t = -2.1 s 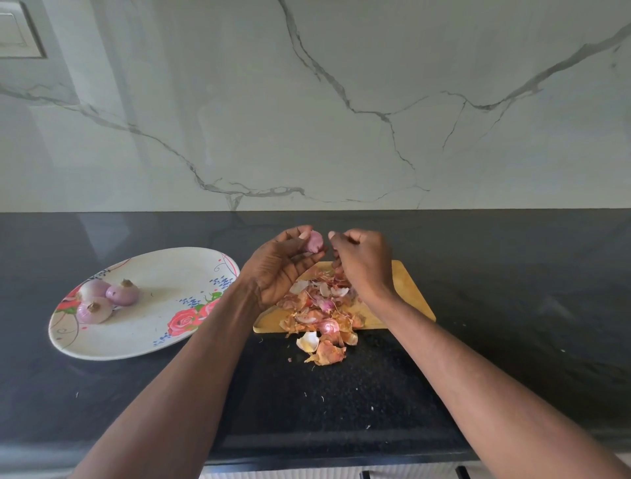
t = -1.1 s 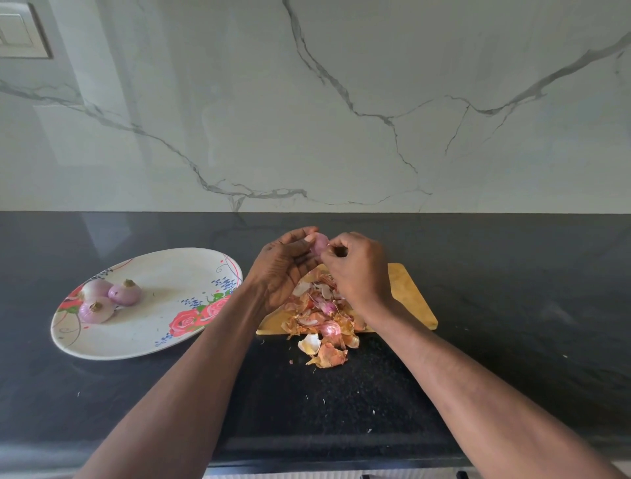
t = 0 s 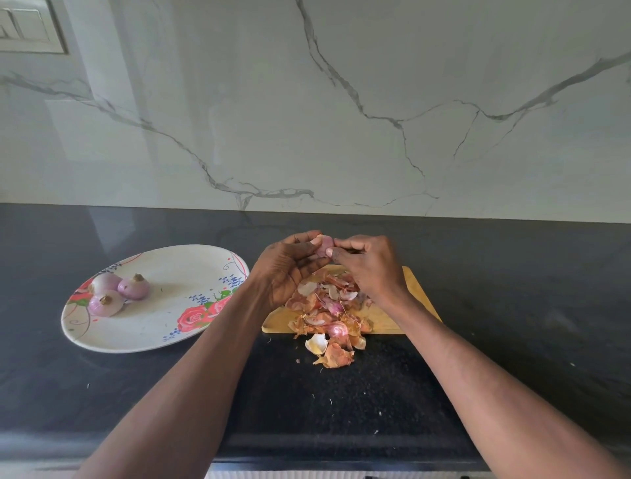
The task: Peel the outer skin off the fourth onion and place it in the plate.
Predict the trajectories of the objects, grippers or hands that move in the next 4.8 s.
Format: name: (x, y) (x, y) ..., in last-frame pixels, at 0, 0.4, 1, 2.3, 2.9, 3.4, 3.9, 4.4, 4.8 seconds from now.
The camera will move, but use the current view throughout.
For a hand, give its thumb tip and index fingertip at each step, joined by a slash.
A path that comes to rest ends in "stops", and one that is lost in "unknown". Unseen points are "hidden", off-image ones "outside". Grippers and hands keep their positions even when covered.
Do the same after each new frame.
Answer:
left hand: (317, 246)/(322, 238) (325, 247)/(328, 241) (324, 247)/(332, 241) (325, 250)/(332, 251) (313, 250)/(323, 241) (323, 251)/(329, 249) (318, 251)/(326, 241) (311, 243)/(317, 234) (320, 249)/(325, 240)
right hand: (328, 251)/(332, 242) (330, 246)/(337, 264) (332, 241)/(339, 257) (327, 249)/(333, 253) (338, 245)/(342, 269) (325, 246)/(325, 256) (336, 246)/(335, 248) (338, 241)/(341, 260) (325, 245)/(327, 247)

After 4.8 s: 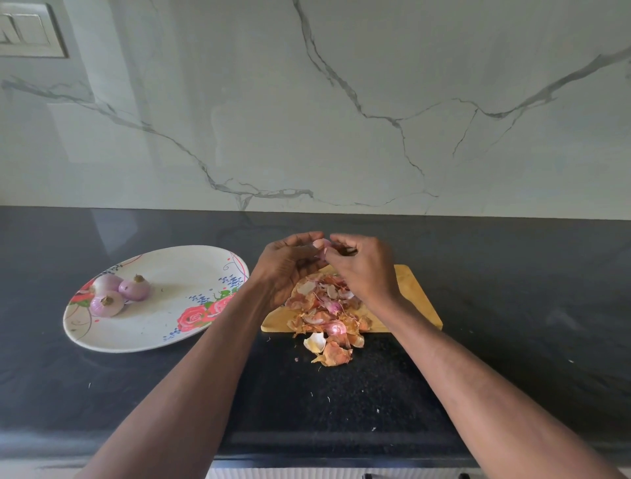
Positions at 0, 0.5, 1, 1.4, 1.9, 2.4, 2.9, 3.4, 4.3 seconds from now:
right hand: (323, 244)/(325, 246) (329, 244)/(336, 258) (339, 246)/(336, 248) (339, 245)/(336, 251) (339, 255)/(339, 270) (328, 246)/(321, 250) (331, 244)/(330, 249) (340, 241)/(338, 240) (325, 247)/(326, 251)

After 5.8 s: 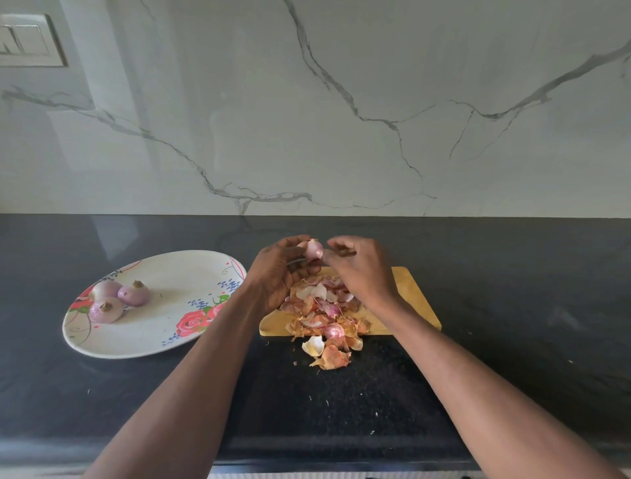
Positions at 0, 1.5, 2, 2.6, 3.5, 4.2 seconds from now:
small pink onion: (313, 249) (325, 254) stops
left hand: (306, 251)/(315, 244) (320, 260)/(324, 257) (312, 255)/(321, 251) (319, 251)/(327, 255) (313, 246)/(321, 253) (319, 253)/(325, 253)
right hand: (318, 250)/(324, 250) (327, 257)/(331, 266) (339, 248)/(333, 246) (326, 253)/(324, 250) (337, 247)/(340, 267) (323, 249)/(324, 257)

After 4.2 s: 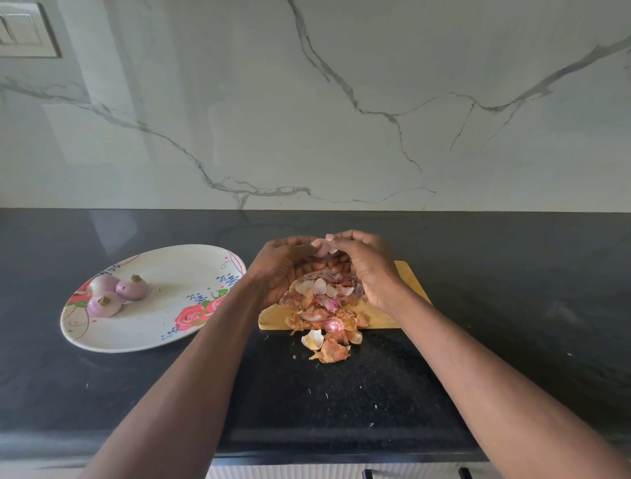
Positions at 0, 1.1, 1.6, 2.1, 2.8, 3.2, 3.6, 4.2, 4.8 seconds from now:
small pink onion: (322, 247) (308, 241) (320, 253) (314, 246) (319, 248) (318, 241) (309, 239) (274, 259) (119, 299)
left hand: (319, 246)/(325, 247) (301, 232)/(316, 242) (321, 241)/(321, 252) (310, 240)/(312, 242) (318, 248)/(318, 244) (313, 234)/(316, 239) (305, 233)/(311, 239) (277, 264)/(263, 261) (117, 301)/(111, 295)
right hand: (322, 243)/(323, 251) (328, 239)/(326, 236) (334, 245)/(330, 253) (333, 231)/(340, 254) (343, 241)/(337, 239) (323, 246)/(326, 237) (321, 244)/(323, 252) (308, 243)/(311, 260) (170, 293)/(177, 313)

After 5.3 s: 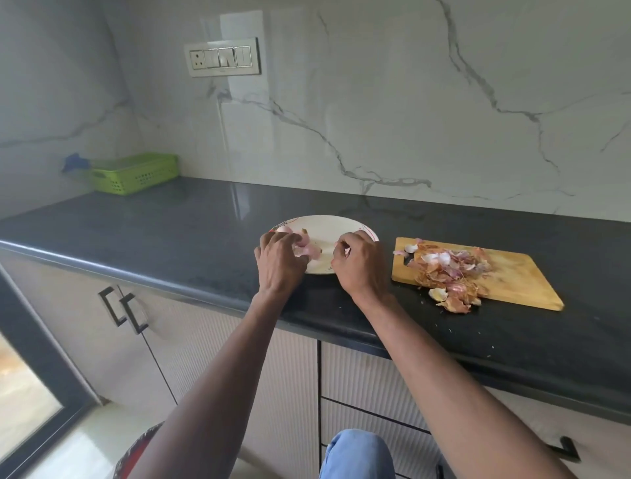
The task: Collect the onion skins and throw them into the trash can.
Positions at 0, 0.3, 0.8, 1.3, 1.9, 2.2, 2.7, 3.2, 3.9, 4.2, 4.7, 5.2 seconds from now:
wooden cutting board: (476, 273) (476, 273) (479, 272) (469, 265) (480, 238) (479, 232) (479, 231) (477, 228) (474, 225) (485, 218) (562, 238) outside
pile of onion skins: (449, 274) (449, 274) (449, 274) (449, 274) (461, 277) (460, 285) stops
left hand: (306, 253)/(300, 238) (325, 241)/(327, 235) (417, 233)/(411, 251) (402, 224)/(404, 236) (394, 216)/(407, 214) (389, 205)/(405, 210) (396, 215)/(405, 215) (407, 209)/(409, 205) (411, 209)/(414, 203) (415, 220)/(409, 202) (467, 220)/(455, 211) (566, 268)/(544, 274)
right hand: (342, 246)/(341, 246) (371, 247)/(360, 241) (548, 258)/(546, 260) (532, 275)/(540, 274) (554, 244)/(552, 237) (551, 241)/(557, 232) (548, 241)/(560, 221) (542, 244)/(561, 225) (531, 252)/(562, 221) (549, 244)/(582, 220) outside outside

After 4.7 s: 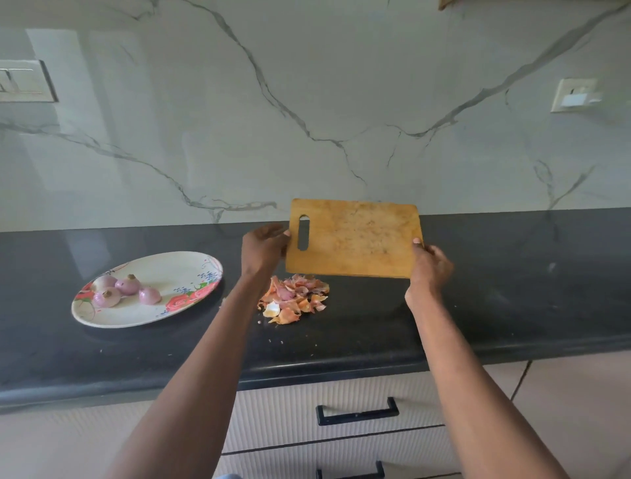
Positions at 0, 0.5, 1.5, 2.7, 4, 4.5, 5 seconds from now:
wooden cutting board: (355, 239) (404, 258) (391, 283) stops
pile of onion skins: (292, 297) (292, 297) (292, 297) (276, 298) (259, 298) (254, 296) (252, 294)
left hand: (288, 237)/(281, 229) (362, 262)/(353, 270) (363, 272)/(356, 276) (230, 247)/(242, 262) (198, 249)/(234, 264) (215, 242)/(234, 252) (214, 246)/(232, 255)
right hand: (413, 242)/(411, 251) (434, 249)/(435, 249) (405, 264)/(419, 256) (285, 253)/(289, 259) (257, 320)/(272, 266) (244, 329)/(256, 268) (249, 300)/(256, 299)

